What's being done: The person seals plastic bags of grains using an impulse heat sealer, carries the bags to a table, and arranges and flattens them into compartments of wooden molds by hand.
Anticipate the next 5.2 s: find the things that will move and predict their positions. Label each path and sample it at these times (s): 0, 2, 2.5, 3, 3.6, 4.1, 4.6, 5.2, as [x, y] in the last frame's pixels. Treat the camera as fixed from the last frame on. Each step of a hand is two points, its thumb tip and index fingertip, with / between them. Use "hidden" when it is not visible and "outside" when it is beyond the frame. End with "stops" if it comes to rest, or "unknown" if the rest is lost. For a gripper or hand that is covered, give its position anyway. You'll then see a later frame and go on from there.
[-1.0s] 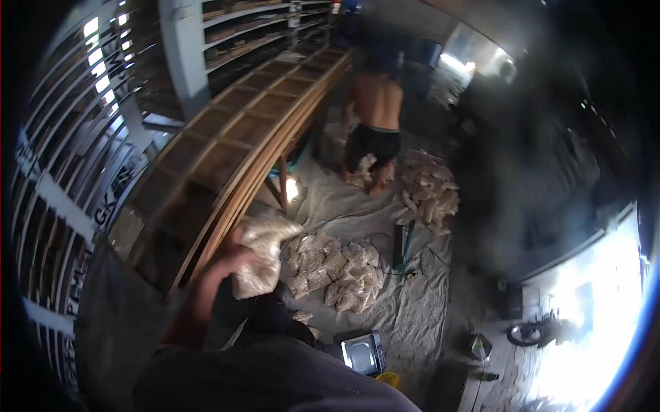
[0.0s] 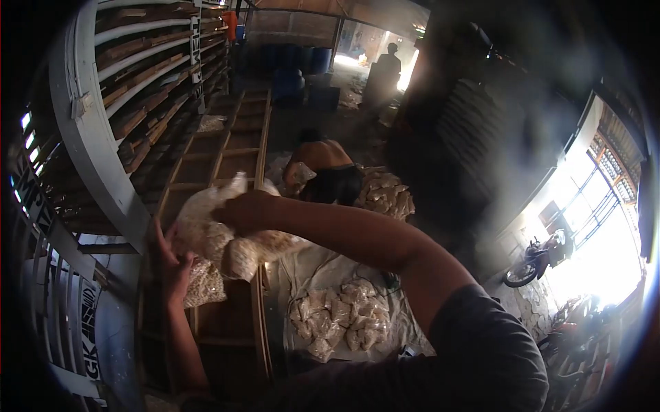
bunch of grain bags: [235, 229] [204, 238] stops
bunch of grain bags: [340, 372] [340, 372] [340, 372] [338, 364] [334, 353] [354, 358] [349, 354] [233, 359]
bunch of grain bags: [366, 332] [366, 332] [366, 332] [363, 339] [365, 346] [395, 367] [435, 367] [348, 312]
left hand: [181, 247]/[164, 221] [348, 405]/[341, 403] [346, 383]/[338, 368] [337, 372]/[339, 367] [329, 355]/[327, 351] [349, 359]/[344, 355] [341, 360]/[331, 348] [222, 374]/[204, 356]
right hand: [239, 239]/[220, 218] [389, 387]/[381, 383] [360, 354]/[376, 339] [364, 345]/[375, 339] [368, 352]/[374, 351] [399, 372]/[401, 374] [434, 372]/[435, 368] [364, 313]/[363, 308]

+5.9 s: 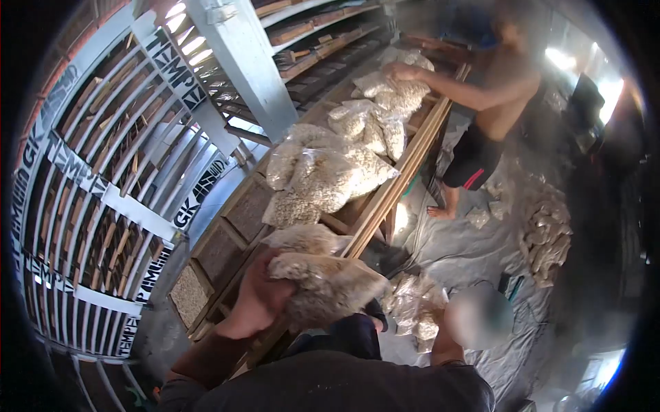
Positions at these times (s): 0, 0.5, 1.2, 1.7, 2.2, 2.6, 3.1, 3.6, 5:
bunch of grain bags: [421, 304] [459, 314] [429, 296] [236, 309] [225, 312] hidden hidden hidden hidden
plastic bag of grains: hidden hidden hidden [270, 218] [249, 226] [226, 292] [234, 306] [244, 299] [215, 350]
left hand: [297, 283]/[299, 256] [453, 307]/[456, 296] [421, 311]/[419, 290] [254, 319]/[221, 311] [277, 296]/[232, 266] [193, 307]/[218, 281] [213, 299]/[212, 293] [209, 303]/[210, 294] [206, 353]/[205, 351]
right hand: [436, 303]/[439, 303] [469, 321]/[466, 318] [461, 278]/[431, 271] [269, 240]/[265, 218] [251, 213]/[248, 204] [213, 289]/[212, 260] [232, 277]/[232, 289] [276, 298]/[287, 290] [217, 346]/[216, 335]

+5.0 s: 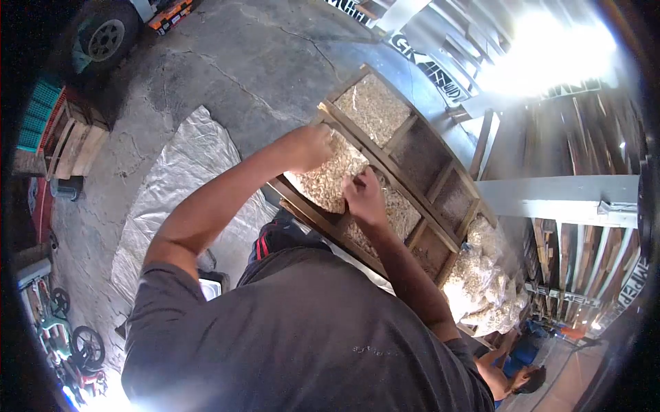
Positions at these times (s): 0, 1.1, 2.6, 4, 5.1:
plastic bag of grains: [390, 218] [381, 220] [380, 171] [376, 187] [365, 209]
plastic bag of grains: hidden hidden hidden [500, 251] [507, 264]
left hand: [321, 154]/[318, 147] [368, 188]/[366, 147] [370, 204]/[373, 157] [399, 189]/[393, 179] [421, 238]/[424, 203]
right hand: [340, 183]/[351, 178] [384, 217]/[384, 212] [417, 222]/[439, 202] [414, 213]/[420, 204] [471, 232]/[480, 227]

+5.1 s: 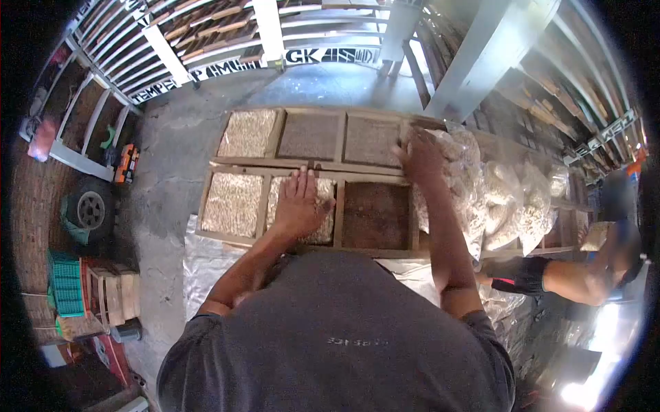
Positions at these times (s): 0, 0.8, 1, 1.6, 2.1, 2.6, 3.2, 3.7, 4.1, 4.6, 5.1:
plastic bag of grains: [438, 149] [427, 144] [437, 148] [303, 190] [291, 188] [302, 210] [304, 190] [307, 133] stops
plastic bag of grains: hidden hidden hidden hidden hidden hidden hidden hidden [441, 181] [443, 197] [445, 190]
left hand: [330, 199]/[309, 168] [332, 209]/[314, 175] [339, 212]/[320, 177] [305, 195]/[277, 156] [259, 192]/[291, 181] [280, 213]/[284, 207] [295, 172]/[289, 166] [294, 136]/[293, 135] [279, 146]/[280, 142] [336, 126]/[324, 103] [324, 135]/[315, 108]
right hand: [394, 154]/[403, 141] [405, 144]/[418, 133] [411, 142]/[415, 137] [325, 195]/[326, 188] [325, 195]/[322, 186] [335, 180]/[332, 173] [318, 173]/[326, 167] [314, 131]/[322, 121] [331, 155]/[334, 145] [399, 187]/[419, 166] [426, 185]/[432, 174]

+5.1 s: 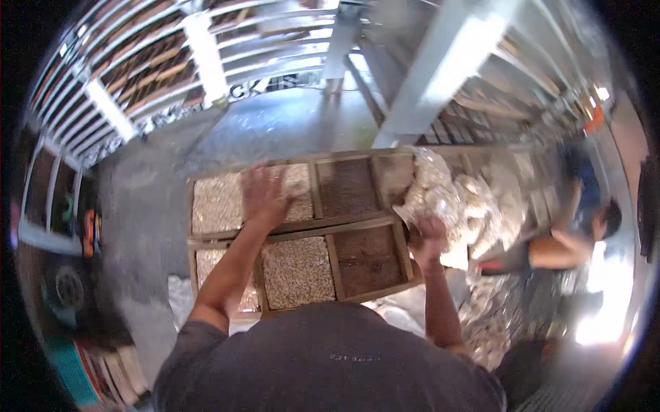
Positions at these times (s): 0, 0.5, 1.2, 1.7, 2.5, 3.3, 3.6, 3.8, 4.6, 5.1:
plastic bag of grains: [428, 221] [321, 209] [317, 269] [308, 273] [307, 270] [377, 256] [372, 258] [384, 256] [374, 258] [377, 268]
plastic bag of grains: hidden hidden hidden [429, 210] [429, 210] [429, 210] [429, 210] [428, 213] [424, 209] [362, 242]
left hand: [301, 195]/[285, 166] [309, 227]/[285, 199] [295, 276]/[301, 262] [262, 258]/[271, 237] [279, 253]/[277, 242] [357, 277]/[351, 265] [357, 283]/[351, 265] [400, 249]/[378, 223] [386, 261]/[359, 228] [330, 236]/[342, 225]
right hand: [412, 226]/[417, 215] [338, 250]/[335, 220] [330, 261]/[323, 246] [342, 256]/[344, 233] [331, 261]/[336, 245] [406, 269]/[409, 253] [406, 268]/[405, 260] [418, 218]/[427, 197] [428, 205]/[429, 192] [382, 251]/[385, 224]

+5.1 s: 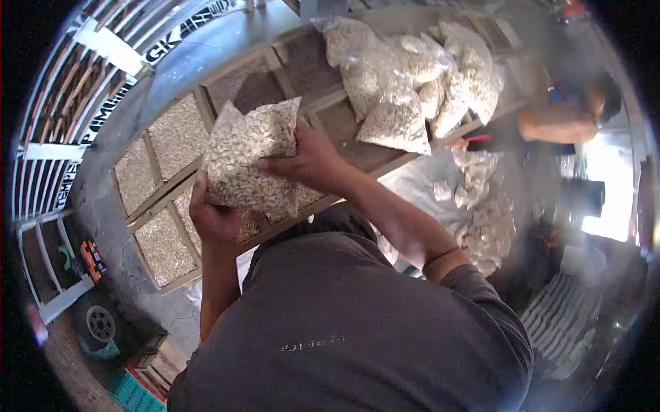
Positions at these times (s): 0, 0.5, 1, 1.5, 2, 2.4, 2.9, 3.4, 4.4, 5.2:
plastic bag of grains: [253, 157] [253, 145] [254, 169] [276, 168] [287, 165] [263, 133] [241, 92] [239, 90] [241, 92] [208, 115]
plastic bag of grains: hidden hidden [383, 81] [383, 81] [383, 81] [383, 81] [383, 81] [383, 81] [379, 83] [284, 69]
left hand: [192, 172]/[214, 148] [207, 170]/[232, 145] [246, 194]/[247, 182] [223, 163]/[227, 143] [225, 154]/[227, 144] [239, 129]/[230, 126] [223, 94]/[218, 92] [218, 114]/[206, 96] [271, 69]/[245, 53] [277, 94]/[261, 74]
right hand: [264, 163]/[270, 125] [284, 148]/[279, 143] [256, 138]/[258, 129] [324, 194]/[337, 182] [299, 116]/[305, 106] [266, 117]/[270, 103] [246, 79]/[253, 63] [275, 81]/[271, 71] [349, 75]/[352, 46] [311, 78]/[296, 38]

